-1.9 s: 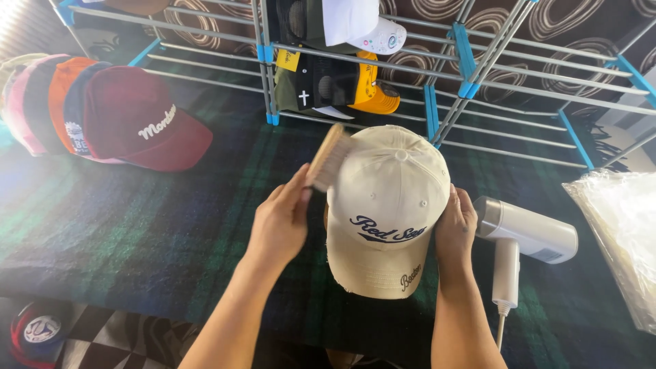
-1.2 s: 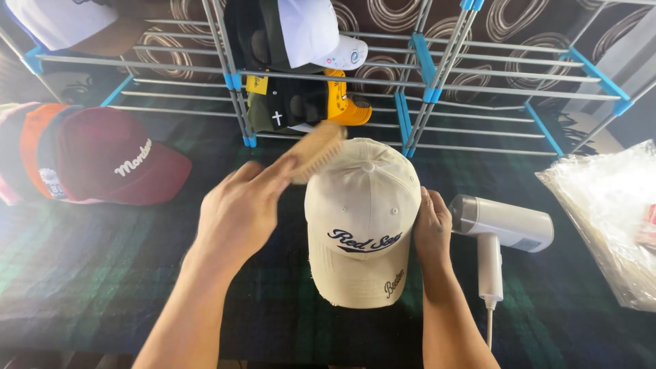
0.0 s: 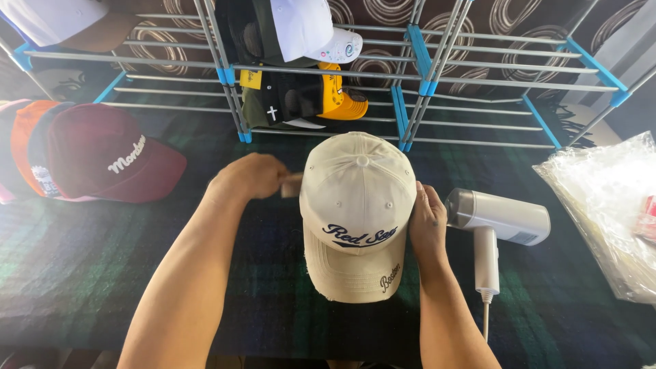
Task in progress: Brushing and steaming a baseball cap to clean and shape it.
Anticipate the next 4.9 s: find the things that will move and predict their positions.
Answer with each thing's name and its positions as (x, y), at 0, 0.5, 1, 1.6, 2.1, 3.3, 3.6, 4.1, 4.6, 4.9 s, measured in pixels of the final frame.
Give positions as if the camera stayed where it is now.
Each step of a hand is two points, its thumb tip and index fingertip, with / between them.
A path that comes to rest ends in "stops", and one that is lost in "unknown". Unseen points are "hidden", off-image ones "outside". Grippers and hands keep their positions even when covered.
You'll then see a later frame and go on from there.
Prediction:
wooden cleaning brush: (291, 184) (322, 130) (291, 199) (348, 123) (324, 131) (371, 135) (327, 134) (498, 120) (423, 134) (380, 132)
left hand: (277, 181)/(289, 185) (295, 146)/(309, 135) (286, 240)/(276, 211) (329, 125)/(335, 123) (297, 144)/(307, 140) (336, 143)/(355, 124) (315, 137)/(309, 138) (431, 182)/(440, 142) (335, 278)/(311, 256) (332, 277)/(311, 256)
right hand: (421, 183)/(409, 189) (421, 187)/(410, 191) (423, 184)/(417, 208) (420, 188)/(409, 193) (421, 188)/(408, 192) (421, 183)/(413, 207) (423, 182)/(413, 196) (446, 170)/(437, 134) (444, 159)/(452, 146) (421, 156)/(402, 132)

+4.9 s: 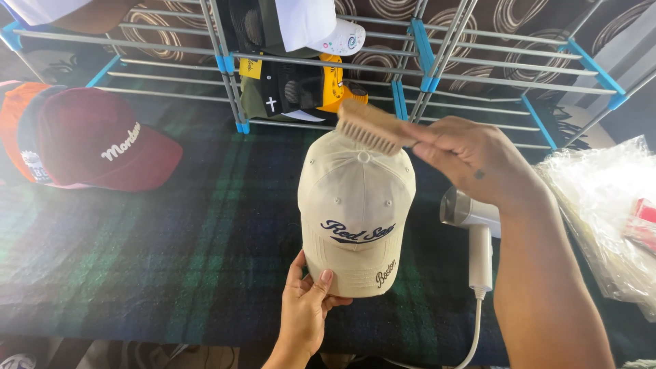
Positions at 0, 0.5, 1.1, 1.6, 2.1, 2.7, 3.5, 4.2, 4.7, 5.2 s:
wooden cleaning brush: (379, 127) (400, 142) (419, 126) (427, 148) (438, 196) (424, 201) (347, 262) (369, 206) (318, 257) (319, 277)
left hand: (328, 271)/(306, 249) (327, 272)/(307, 249) (324, 274)/(306, 248) (325, 274)/(306, 247) (325, 275)/(307, 247) (324, 275)/(307, 248) (324, 275)/(308, 249) (293, 270)/(312, 246) (262, 273)/(311, 256) (250, 275)/(317, 263)
right hand: (420, 152)/(402, 127) (421, 146)/(413, 143) (444, 146)/(437, 134) (441, 168)/(440, 152) (444, 224)/(448, 196) (427, 244)/(436, 211) (382, 296)/(367, 265) (389, 220)/(422, 285) (352, 285)/(323, 257) (356, 301)/(331, 274)

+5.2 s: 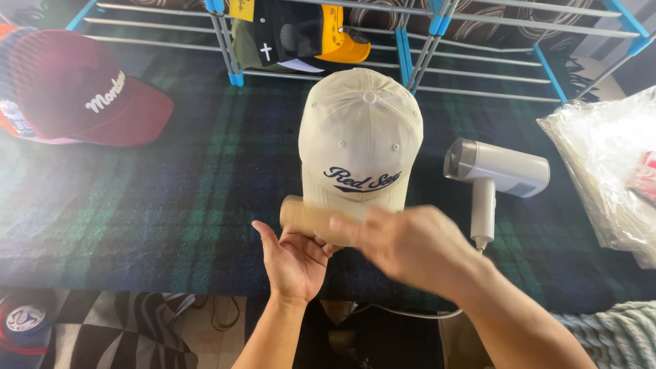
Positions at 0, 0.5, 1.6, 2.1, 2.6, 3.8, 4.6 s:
wooden cleaning brush: (323, 222) (360, 226) (447, 131) (440, 60) (459, 137) (425, 154) (425, 154)
white handheld garment steamer: (494, 174) (494, 174) (494, 174) (494, 174) (494, 174) (498, 163) (414, 125)
left hand: (252, 224)/(319, 213) (252, 226)/(311, 205) (312, 222)/(313, 204) (313, 222)/(312, 205) (310, 222)/(312, 205) (294, 222)/(287, 203) (387, 206)/(375, 175)
right hand: (360, 246)/(335, 219) (385, 254)/(372, 226) (450, 147)/(447, 133) (439, 81)/(425, 79) (461, 153)/(469, 143) (476, 199)/(484, 188) (360, 219)/(383, 207)

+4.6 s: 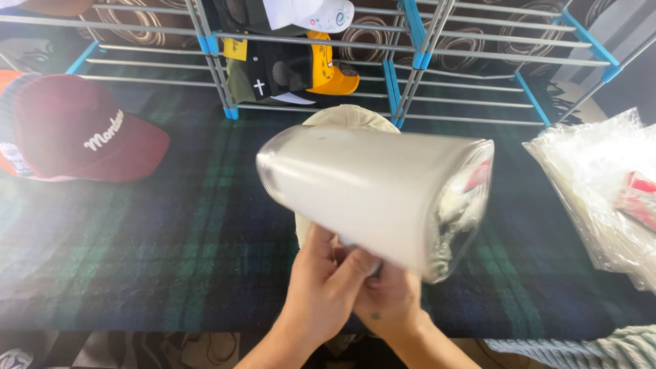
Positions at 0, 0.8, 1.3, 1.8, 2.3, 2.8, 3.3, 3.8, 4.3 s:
white handheld garment steamer: (374, 200) (187, 34) (308, 36) (303, 35) (342, 45) (313, 39) (263, 85) (280, 49) (379, 37)
left hand: (373, 246)/(362, 213) (193, 68)/(154, 51) (262, 47)/(247, 21) (260, 44)/(242, 18) (293, 51)/(291, 45) (275, 56)/(275, 51) (256, 119)/(241, 119) (258, 81)/(232, 54) (327, 42)/(336, 42)
right hand: (349, 256)/(371, 243) (399, 171)/(399, 156) (412, 115)/(385, 110) (378, 106)/(368, 106) (411, 136)/(381, 131) (412, 140)/(381, 139) (426, 152)/(402, 148) (412, 142)/(389, 157) (413, 138)/(383, 134)

